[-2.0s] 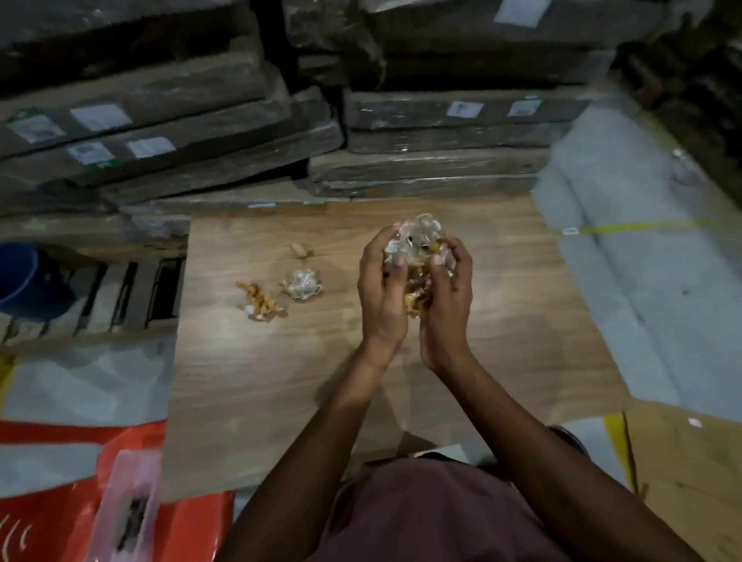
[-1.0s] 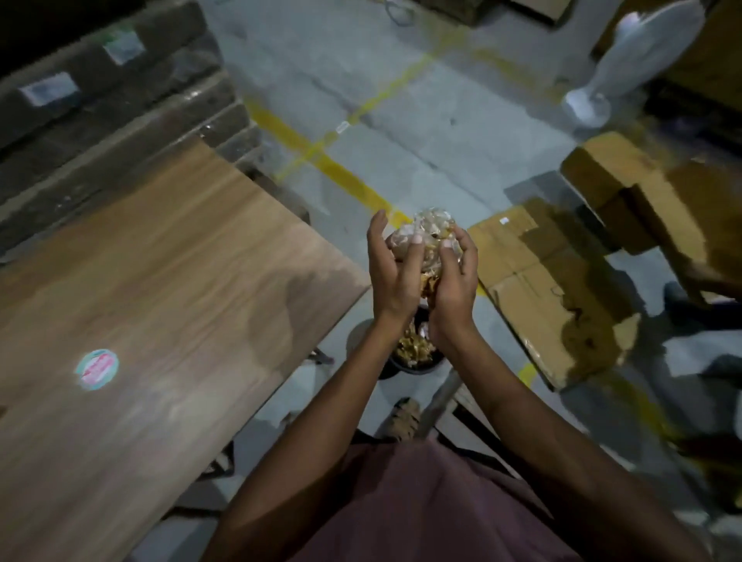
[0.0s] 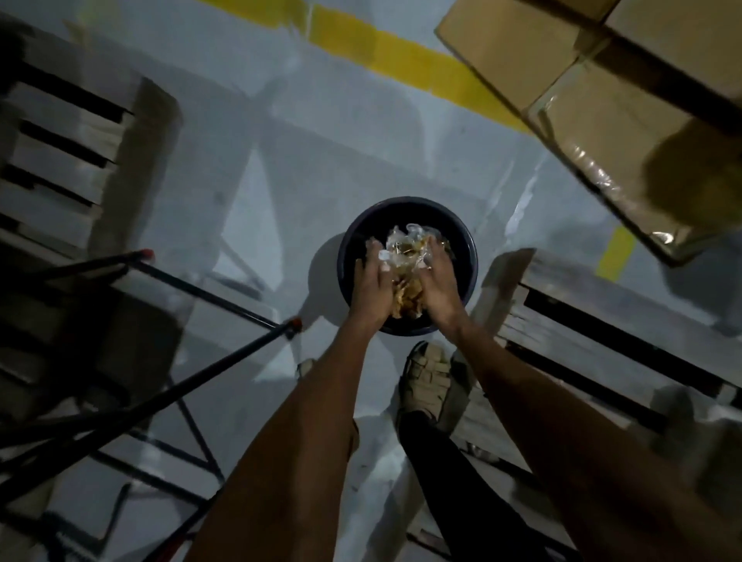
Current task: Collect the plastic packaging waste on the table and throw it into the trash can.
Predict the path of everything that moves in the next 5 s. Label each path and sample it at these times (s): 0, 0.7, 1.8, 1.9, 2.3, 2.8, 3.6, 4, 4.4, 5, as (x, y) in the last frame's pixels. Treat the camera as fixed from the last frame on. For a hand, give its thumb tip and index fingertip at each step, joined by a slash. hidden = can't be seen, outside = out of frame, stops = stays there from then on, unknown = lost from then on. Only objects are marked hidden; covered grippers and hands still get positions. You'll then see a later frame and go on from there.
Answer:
left hand: (387, 257)/(376, 239) (397, 248)/(382, 212) unknown
right hand: (416, 257)/(426, 237) (436, 250)/(446, 233) unknown

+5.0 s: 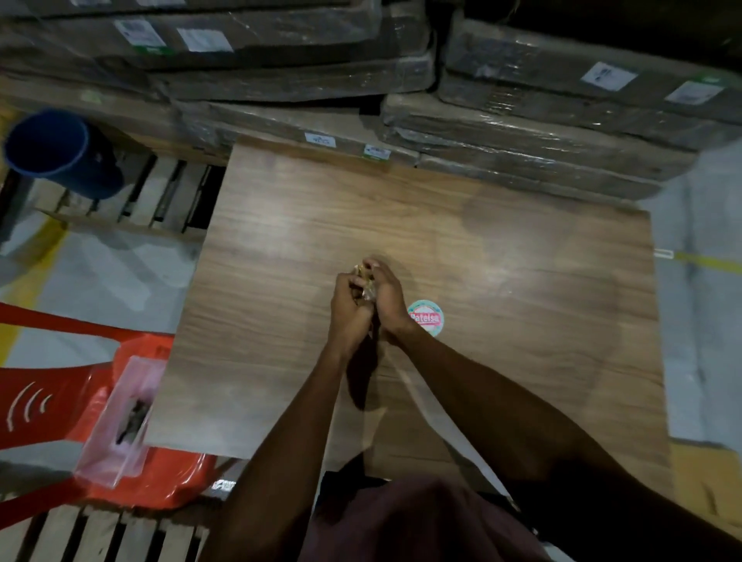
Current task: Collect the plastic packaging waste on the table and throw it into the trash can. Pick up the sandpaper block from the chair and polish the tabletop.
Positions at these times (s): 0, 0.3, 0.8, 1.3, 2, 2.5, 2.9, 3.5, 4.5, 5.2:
small bunch of orange and clear plastic scraps: (365, 284) (384, 341) (524, 426) outside outside (561, 528) (537, 507) (559, 521) hidden hidden
left hand: (371, 304)/(365, 289) (389, 343)/(377, 319) (541, 418)/(535, 402) outside outside (567, 505)/(558, 517) (529, 503)/(524, 493) (545, 517)/(547, 515) (582, 557)/(605, 561) outside/(261, 556)
right hand: (368, 273)/(359, 266) (395, 339)/(391, 327) (541, 427)/(542, 399) outside outside (586, 541)/(569, 523) (543, 527)/(537, 526) (560, 539)/(561, 534) (652, 552)/(646, 532) (351, 502)/(338, 489)

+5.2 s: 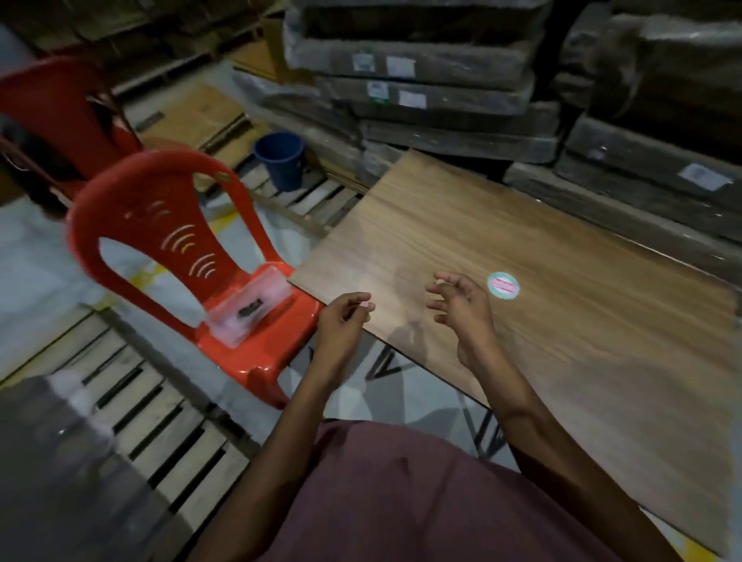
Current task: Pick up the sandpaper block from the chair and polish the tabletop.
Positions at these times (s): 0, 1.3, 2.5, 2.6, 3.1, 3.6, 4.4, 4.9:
folded gray sandpaper block: (249, 308) (246, 300) (251, 248) (270, 242) (334, 236) (412, 238) (403, 245) (405, 242)
left hand: (367, 307)/(372, 298) (235, 305)/(236, 309) (241, 258)/(244, 252) (255, 251)/(259, 247) (325, 240)/(326, 227) (401, 238)/(395, 223) (386, 261)/(393, 250) (415, 256)/(420, 237)
right hand: (440, 286)/(434, 276) (251, 289)/(254, 293) (257, 258)/(253, 244) (273, 260)/(272, 245) (350, 233)/(359, 229) (419, 244)/(424, 246) (416, 263)/(406, 255) (449, 253)/(460, 256)

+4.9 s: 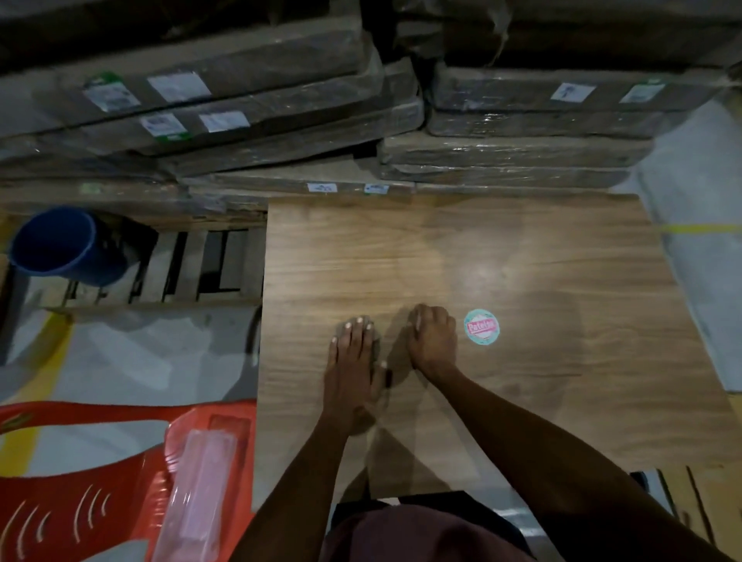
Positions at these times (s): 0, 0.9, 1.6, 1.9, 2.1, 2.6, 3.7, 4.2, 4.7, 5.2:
folded gray sandpaper block: (355, 343) (323, 229) (320, 219) (302, 212) (313, 213) (306, 214) (284, 223) (281, 232) (283, 243) (285, 249)
left hand: (381, 362)/(367, 327) (342, 236)/(329, 212) (335, 226)/(333, 206) (319, 217)/(313, 199) (325, 221)/(326, 202) (319, 220)/(319, 202) (301, 228)/(292, 206) (297, 236)/(287, 216) (299, 246)/(288, 225) (302, 256)/(291, 233)
right hand: (413, 330)/(420, 318) (394, 295)/(404, 278) stops

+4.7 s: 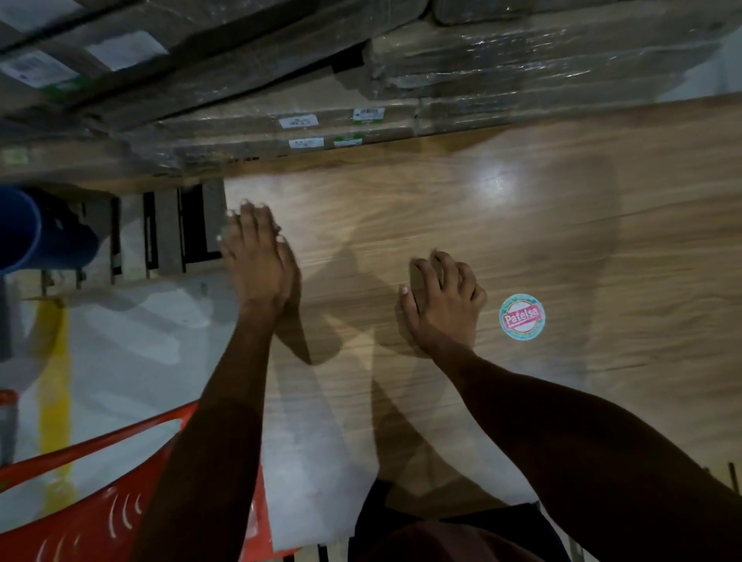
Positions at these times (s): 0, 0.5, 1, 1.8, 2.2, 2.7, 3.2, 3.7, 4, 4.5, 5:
folded gray sandpaper block: (253, 235) (256, 244) (250, 261) (297, 303) (298, 303) (310, 326) (324, 341) (296, 344) (279, 345) (295, 362) (312, 394)
left hand: (275, 238)/(255, 208) (281, 250)/(261, 219) (275, 265)/(256, 234) (319, 311)/(308, 274) (317, 312)/(305, 276) (332, 333)/(319, 296) (346, 350)/(331, 312) (318, 347)/(300, 313) (302, 348)/(284, 314) (317, 366)/(297, 330) (333, 396)/(317, 361)
right hand: (407, 291)/(420, 266) (408, 291)/(422, 265) (408, 291)/(422, 265) (409, 291)/(423, 265) (409, 291)/(423, 265) (408, 292)/(423, 266) (410, 298)/(423, 273) (393, 363)/(410, 328) (394, 363)/(410, 327) (394, 362)/(410, 327) (397, 374)/(409, 341)

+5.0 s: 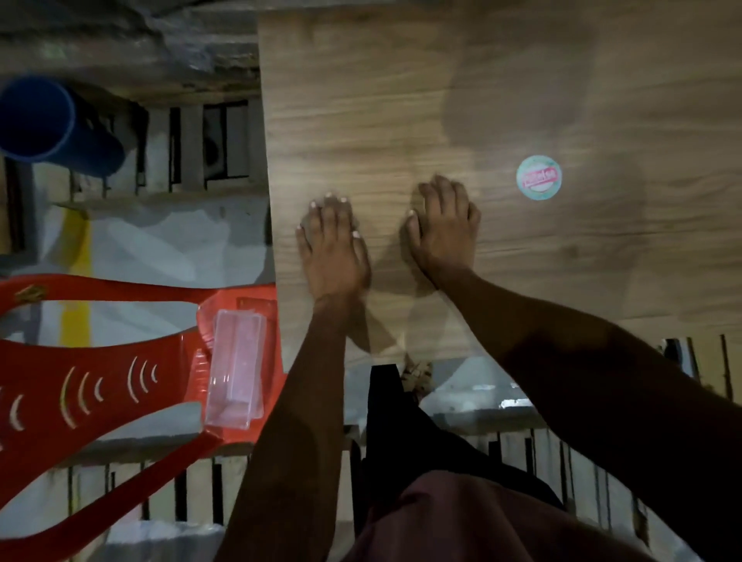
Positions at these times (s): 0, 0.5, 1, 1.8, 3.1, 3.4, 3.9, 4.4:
folded gray sandpaper block: (330, 228) (330, 237) (335, 275) (311, 306) (335, 278) (319, 221) (355, 197) (369, 120)
left hand: (351, 236)/(337, 203) (349, 244)/(337, 210) (355, 285)/(345, 248) (335, 312)/(321, 276) (358, 289)/(349, 251) (341, 227)/(325, 194) (315, 166)/(299, 136) (311, 166)/(290, 143)
right hand: (414, 219)/(427, 193) (411, 256)/(433, 226) (410, 254)/(433, 224) (412, 255)/(432, 225) (411, 255)/(434, 224) (411, 255)/(433, 225) (407, 226)/(433, 209) (350, 148)/(349, 103)

